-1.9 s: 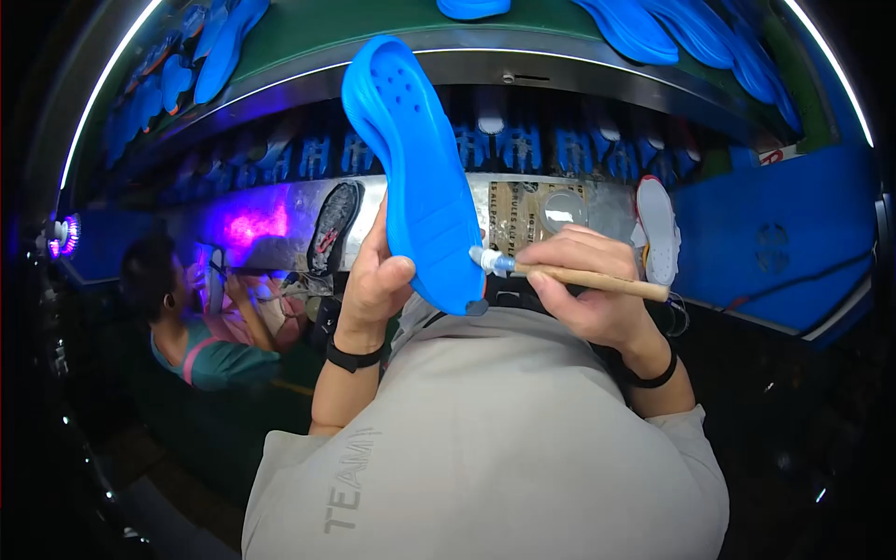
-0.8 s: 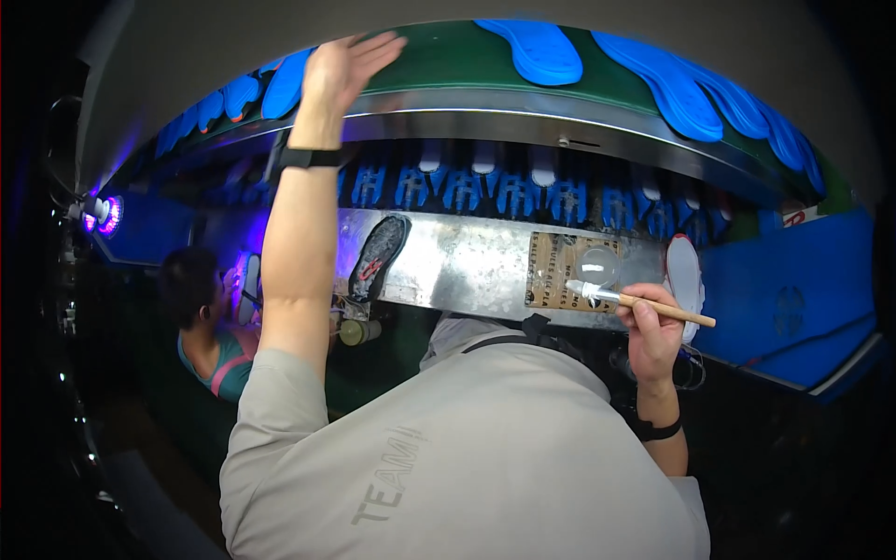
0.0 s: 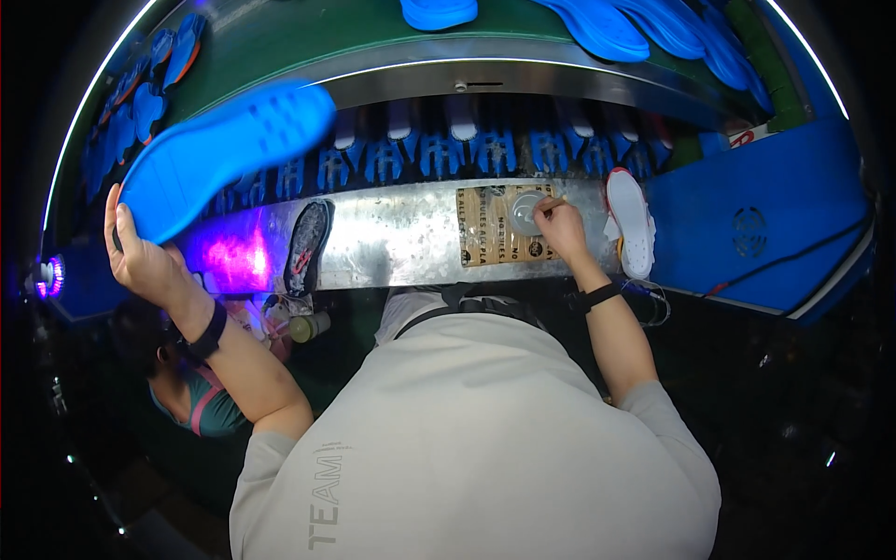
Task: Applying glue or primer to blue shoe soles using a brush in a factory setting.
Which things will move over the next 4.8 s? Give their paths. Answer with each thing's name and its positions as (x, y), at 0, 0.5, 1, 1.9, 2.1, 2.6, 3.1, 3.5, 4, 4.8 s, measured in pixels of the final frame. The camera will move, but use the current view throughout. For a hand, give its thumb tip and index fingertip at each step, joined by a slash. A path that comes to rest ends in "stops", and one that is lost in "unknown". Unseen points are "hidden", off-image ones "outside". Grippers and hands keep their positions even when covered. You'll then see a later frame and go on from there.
wooden-handled glue brush: (546, 206) (568, 215) (522, 193) (516, 202) (517, 234) (522, 285) (585, 273) (597, 277) (570, 213) (578, 217)
blue shoe sole: (221, 154) (341, 267) (392, 251) (402, 245) (388, 240) (373, 239) (305, 95) (327, 7) stops
blue shoe sole: hidden hidden hidden hidden hidden hidden hidden hidden (216, 86) (245, 154)
left hand: (118, 208)/(117, 187) (324, 303)/(372, 234) (394, 303)/(404, 229) (408, 304)/(413, 226) (396, 300)/(400, 220) (383, 298)/(387, 217) (275, 91)/(318, 53) (196, 62)/(191, 56) (187, 103)/(177, 100) (224, 215)/(275, 134)
right hand: (538, 212)/(540, 211) (557, 216)/(557, 214) (491, 196)/(483, 178) (485, 200)/(479, 188) (484, 238)/(473, 228) (486, 285)/(481, 284) (574, 276)/(564, 252) (573, 272)/(568, 256) (555, 212)/(554, 211) (560, 214)/(560, 208)

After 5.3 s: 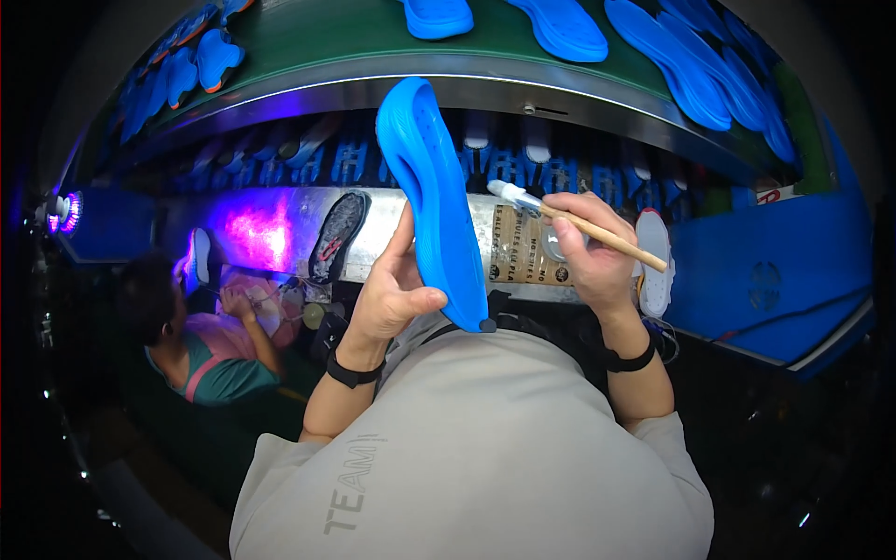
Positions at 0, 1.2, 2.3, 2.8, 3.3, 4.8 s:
wooden-handled glue brush: (578, 224) (579, 293) (584, 335) (577, 352) (538, 299) (625, 306)
blue shoe sole: (435, 204) (451, 199) (433, 214) (411, 217) (412, 207) hidden
left hand: (450, 299)/(427, 194) (453, 293)/(441, 187) (425, 321)/(434, 210) (397, 312)/(414, 206) (379, 282)/(409, 198) (220, 67)/(224, 72)
right hand: (555, 220)/(552, 203) (548, 286)/(546, 283) (546, 335)/(544, 324) (548, 347)/(540, 333) (514, 296)/(507, 278) (614, 301)/(613, 283)

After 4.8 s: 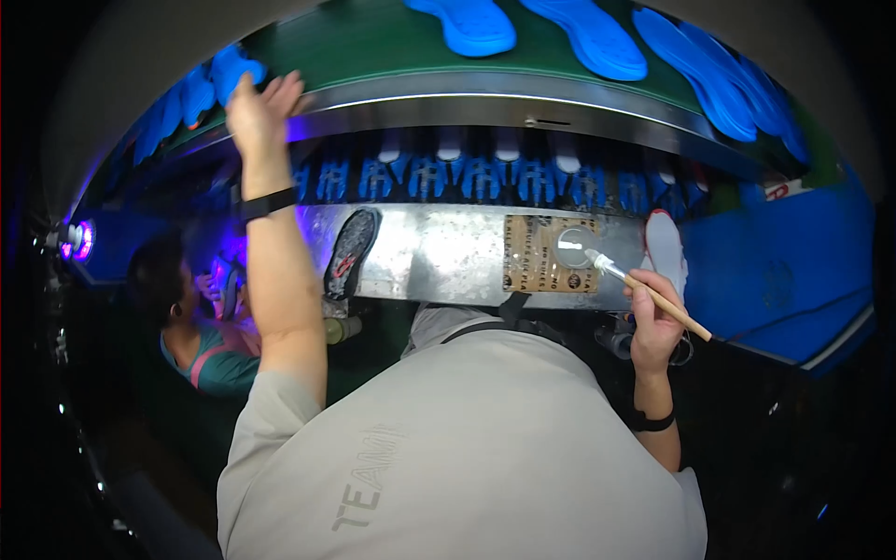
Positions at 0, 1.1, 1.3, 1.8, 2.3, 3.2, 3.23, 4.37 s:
wooden-handled glue brush: (647, 293) (608, 243) (594, 245) (609, 240) (560, 225) (561, 242) (560, 247) (594, 290)
blue shoe sole: (234, 70) (394, 308) (442, 287) (446, 265) (453, 269) (441, 273) (440, 273) (396, 231)
left hand: (253, 78)/(253, 85) (312, 235)/(343, 218) (407, 297)/(445, 252) (431, 298)/(437, 237) (437, 308)/(453, 241) (429, 313)/(447, 242) (428, 313)/(446, 242) (391, 247)/(404, 189)
right hand: (637, 289)/(635, 272) (595, 246)/(595, 244) (584, 249)/(584, 246) (588, 239)/(583, 233) (540, 225)/(532, 212) (537, 245)/(531, 234) (536, 249)/(530, 239) (579, 293)/(569, 278)

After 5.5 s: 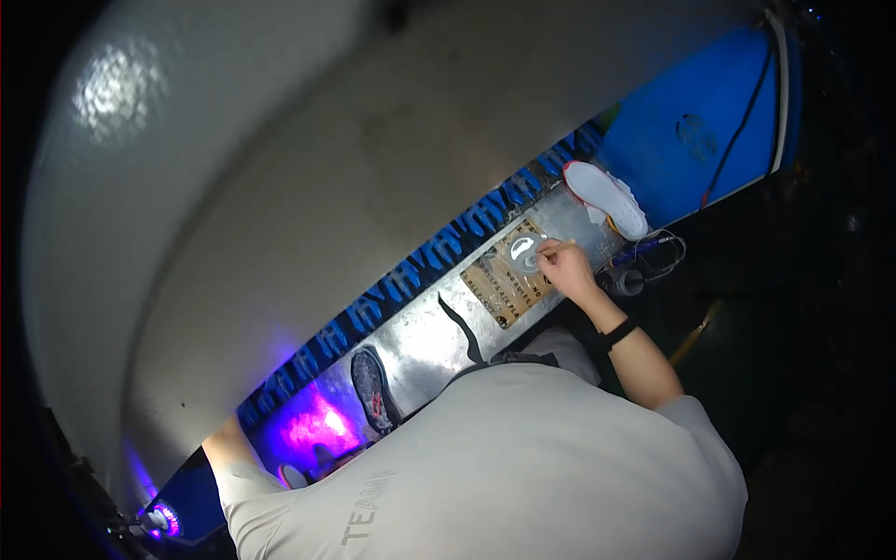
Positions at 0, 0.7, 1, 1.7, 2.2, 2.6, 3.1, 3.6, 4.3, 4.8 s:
wooden-handled glue brush: (546, 252) (565, 236) (544, 235) (524, 252) (481, 268) (504, 290) (518, 290) (546, 312) (574, 289) (582, 287)
blue shoe sole: hidden (243, 305) (272, 319) (394, 321) (424, 319) (418, 315) (419, 312) (407, 325) (390, 346) (373, 353)
left hand: (244, 218)/(242, 203) (246, 335)/(248, 330) (260, 383)/(278, 336) (449, 392)/(384, 328) (479, 393)/(412, 327) (470, 390)/(406, 321) (475, 390)/(413, 317) unknown
right hand: (542, 255)/(541, 252) (550, 241)/(546, 236) (546, 239)/(542, 234) (514, 259)/(501, 254) (464, 281)/(452, 275) (485, 302)/(473, 298) (496, 303)/(488, 300) (527, 329)/(519, 330) (564, 300)/(548, 295) (572, 294)/(556, 288)

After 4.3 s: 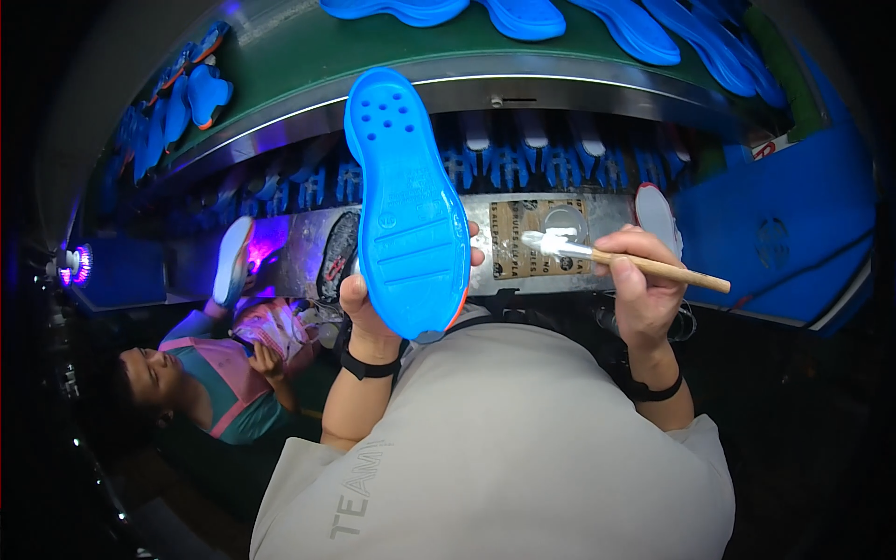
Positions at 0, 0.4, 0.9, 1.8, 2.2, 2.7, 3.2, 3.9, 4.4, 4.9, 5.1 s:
wooden-handled glue brush: (624, 262) (630, 267) (632, 263) (616, 253) (633, 260) (574, 231) (604, 222) (558, 227) (576, 196) (572, 243) (575, 256)
blue shoe sole: (406, 206) (386, 200) (374, 182) outside outside hidden hidden hidden hidden hidden hidden
blue shoe sole: hidden hidden hidden (202, 97) (194, 126) (380, 280) (419, 244) (448, 254) (459, 263) (449, 247) (446, 245)
left hand: (361, 283)/(442, 201) (307, 270)/(420, 209) (273, 237)/(402, 176) (231, 100)/(236, 98) (137, 204)/(131, 197) (321, 242)/(385, 209) (402, 263)/(418, 216) (431, 276)/(444, 224) (441, 290)/(461, 235) (438, 280)/(449, 217) (432, 277)/(445, 215)
right hand: (608, 266)/(599, 249) (617, 268)/(608, 251) (626, 264)/(619, 251) (591, 247)/(589, 240) (606, 251)/(605, 247) (575, 229)/(576, 226) (584, 221)/(581, 217) (531, 228)/(524, 218) (549, 193)/(542, 180) (543, 249)/(534, 242) (546, 264)/(533, 255)

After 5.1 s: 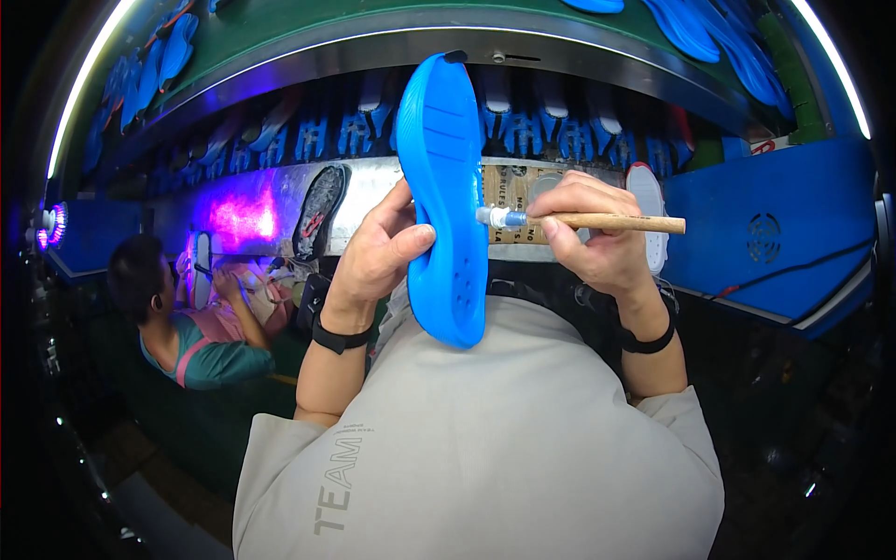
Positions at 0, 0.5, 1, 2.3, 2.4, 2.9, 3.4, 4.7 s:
wooden-handled glue brush: (581, 220) (584, 244) (660, 226) (608, 201) (608, 195) (628, 201) (622, 178) (609, 210)
blue shoe sole: (444, 200) (433, 192) outside outside outside outside outside hidden
blue shoe sole: hidden hidden hidden (293, 16) (283, 20) (302, 57) (416, 130) (452, 130)
left hand: (430, 231)/(444, 169) (415, 212)/(429, 161) outside (255, 35)/(250, 34) (260, 57)/(261, 60) (251, 105)/(316, 59) (435, 218)/(403, 125) (478, 236)/(444, 129)
right hand: (551, 226)/(538, 216) (554, 248)/(546, 241) (652, 226)/(644, 210) (600, 200)/(599, 202) (599, 197)/(599, 197) (612, 197)/(610, 194) (600, 174)/(594, 161) (574, 209)/(571, 206)

